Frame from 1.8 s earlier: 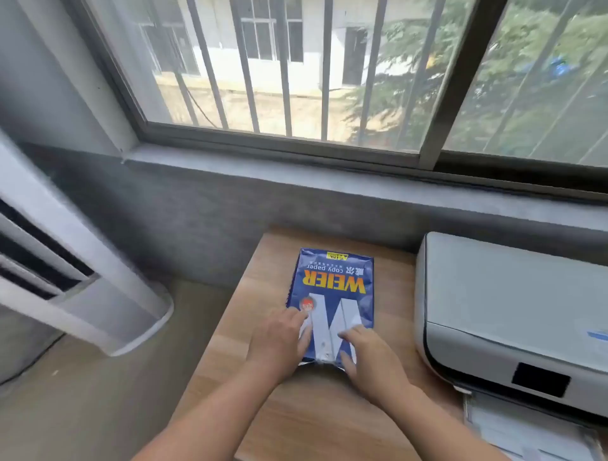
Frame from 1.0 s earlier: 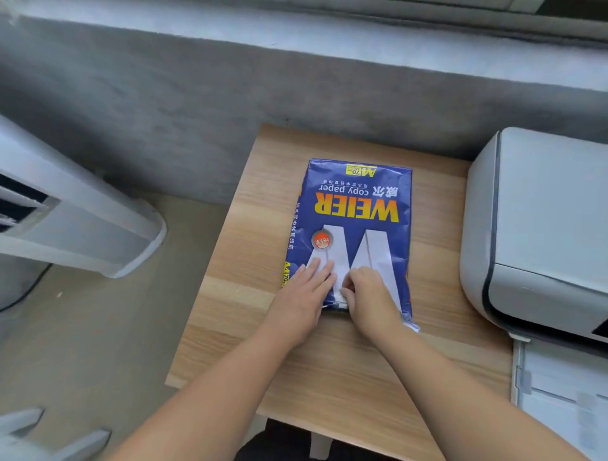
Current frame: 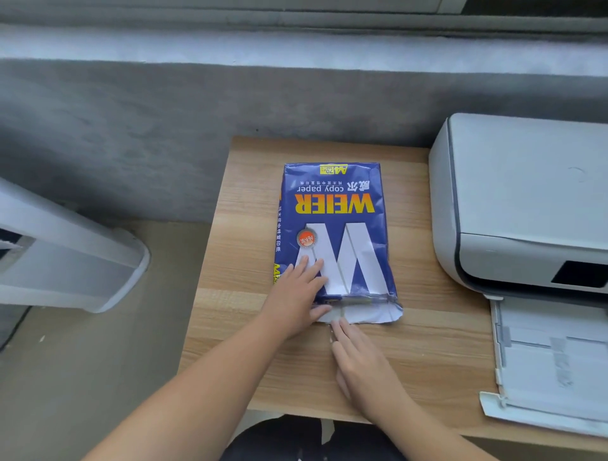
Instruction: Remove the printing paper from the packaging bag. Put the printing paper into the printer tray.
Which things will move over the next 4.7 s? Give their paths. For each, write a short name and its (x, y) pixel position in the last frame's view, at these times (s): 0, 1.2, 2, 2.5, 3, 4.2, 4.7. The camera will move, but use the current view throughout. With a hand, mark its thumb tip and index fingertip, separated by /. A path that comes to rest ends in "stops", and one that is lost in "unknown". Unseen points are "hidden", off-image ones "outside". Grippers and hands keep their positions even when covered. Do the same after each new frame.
stack of white printing paper: hidden hidden (361, 296) (344, 316) (331, 342) (337, 357) (349, 378)
left hand: (329, 305)/(322, 282) (317, 296)/(322, 278) (316, 295)/(322, 276) (306, 295)/(315, 276) (286, 309)/(280, 309) (299, 326)/(289, 340) (301, 344)/(302, 354)
right hand: (349, 374)/(339, 352) (369, 302)/(376, 301) (365, 299)/(363, 292) (373, 333)/(368, 329) (369, 319)/(365, 330) (374, 337)/(366, 344) (391, 370)/(382, 366)

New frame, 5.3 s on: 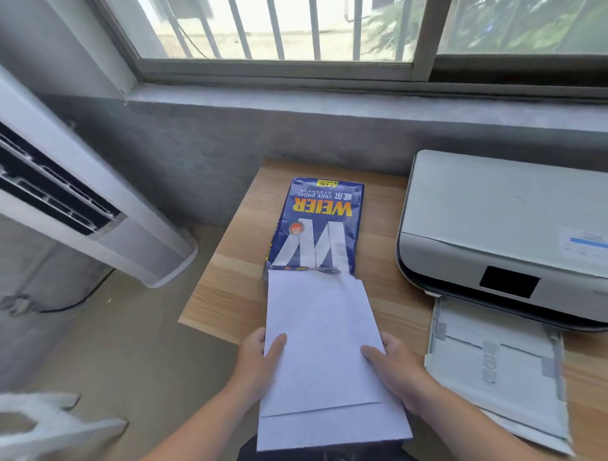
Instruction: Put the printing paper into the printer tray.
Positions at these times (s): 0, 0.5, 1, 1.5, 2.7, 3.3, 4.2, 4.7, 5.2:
stack of white printing paper: (325, 354) (404, 373) (508, 442) (505, 431) (495, 422) (494, 418) (492, 394) (495, 382) (495, 366)
left hand: (282, 339)/(285, 342) (359, 355)/(357, 359) (462, 395)/(457, 396) (457, 401)/(454, 401) (451, 414)/(444, 399) (448, 404)/(445, 398) (447, 373)/(449, 380) (452, 364)/(447, 372) (459, 371)/(444, 367)
right hand: (366, 350)/(357, 341) (456, 391)/(443, 374) outside/(553, 457) outside/(547, 445) (489, 352)/(508, 325) (471, 341)/(484, 329) (547, 408)/(569, 389) outside/(494, 385) (497, 441)/(498, 377)

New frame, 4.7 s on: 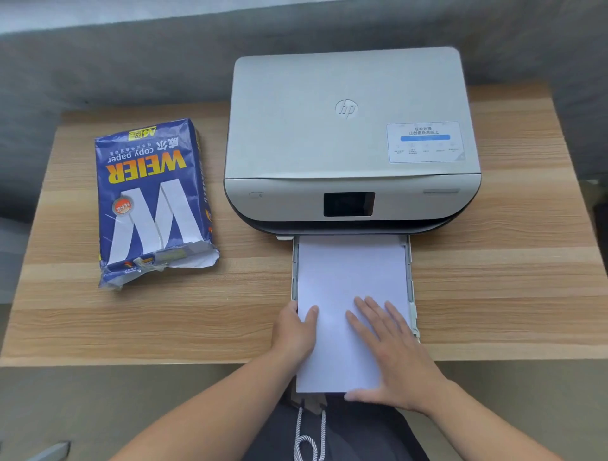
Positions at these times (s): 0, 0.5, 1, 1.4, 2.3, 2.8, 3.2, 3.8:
stack of white printing paper: (352, 309) (352, 293) (352, 280) (353, 281) (354, 280) (356, 280) (359, 280) (359, 338)
left hand: (315, 304)/(313, 312) (319, 310)/(309, 309) (319, 313)/(310, 321) (301, 309)/(296, 329) (305, 305)/(292, 318) (311, 303)/(301, 310) (317, 306)/(308, 312) (311, 389)/(302, 393)
right hand: (345, 392)/(351, 312) (355, 365)/(357, 301) (348, 336)/(353, 274) (331, 313)/(330, 271) (310, 280)/(311, 249) (306, 272)/(308, 244) (308, 268)/(311, 247) (402, 311)/(401, 327)

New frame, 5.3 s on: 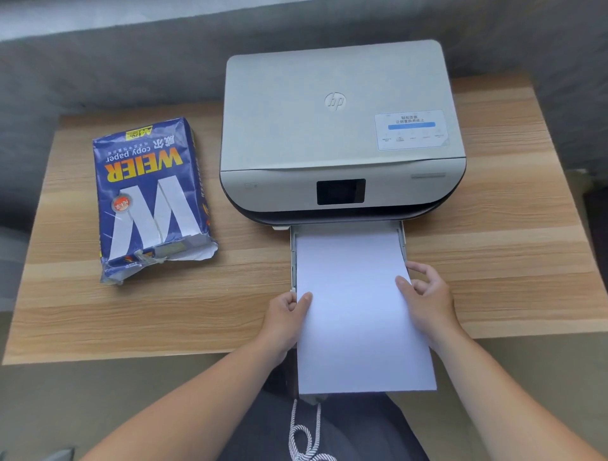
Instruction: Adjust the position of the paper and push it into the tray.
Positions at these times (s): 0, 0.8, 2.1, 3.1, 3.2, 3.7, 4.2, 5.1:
stack of white printing paper: (358, 309) (353, 279) (348, 267) stops
left hand: (312, 290)/(307, 306) (303, 289)/(306, 302) (306, 285)/(294, 292) (307, 277)/(296, 259) (307, 275)/(296, 257) (318, 271)/(296, 254) (302, 259)/(287, 253) (292, 254)/(289, 255)
right hand: (401, 277)/(405, 265) (388, 233)/(402, 235) (388, 261)/(399, 250) (388, 265)/(403, 249) (388, 267)/(403, 249) (384, 270)/(402, 249) (403, 252)/(404, 255) (406, 254)/(405, 256)

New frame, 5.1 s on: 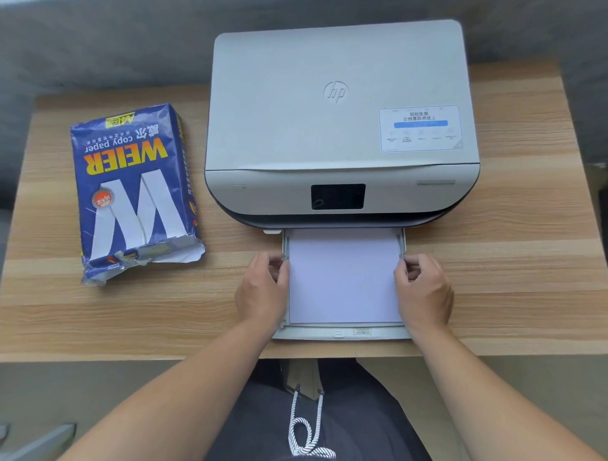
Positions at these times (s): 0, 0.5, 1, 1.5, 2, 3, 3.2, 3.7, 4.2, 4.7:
stack of white printing paper: (344, 276) (344, 276) (344, 276) (343, 275) (343, 269) (344, 235) (343, 237) (342, 237) hidden hidden
light grey printer paper tray: (344, 284) (344, 284) (344, 284) (343, 285) (343, 278) (341, 244) (340, 245) (340, 243) (336, 232) (337, 231)
left hand: (283, 261)/(281, 261) (285, 264)/(285, 266) (300, 290)/(293, 264) (315, 326)/(301, 282) (313, 331)/(310, 287) (309, 306)/(311, 267) (317, 304)/(311, 267) (310, 289)/(304, 264) (307, 262)/(299, 237) (312, 260)/(300, 235)
right hand: (405, 266)/(404, 267) (403, 268)/(402, 269) (372, 304)/(389, 265) (365, 342)/(380, 286) (374, 328)/(377, 290) (378, 297)/(373, 263) (360, 307)/(368, 269) (357, 283)/(362, 257) (356, 263)/(362, 235) (354, 257)/(362, 235)

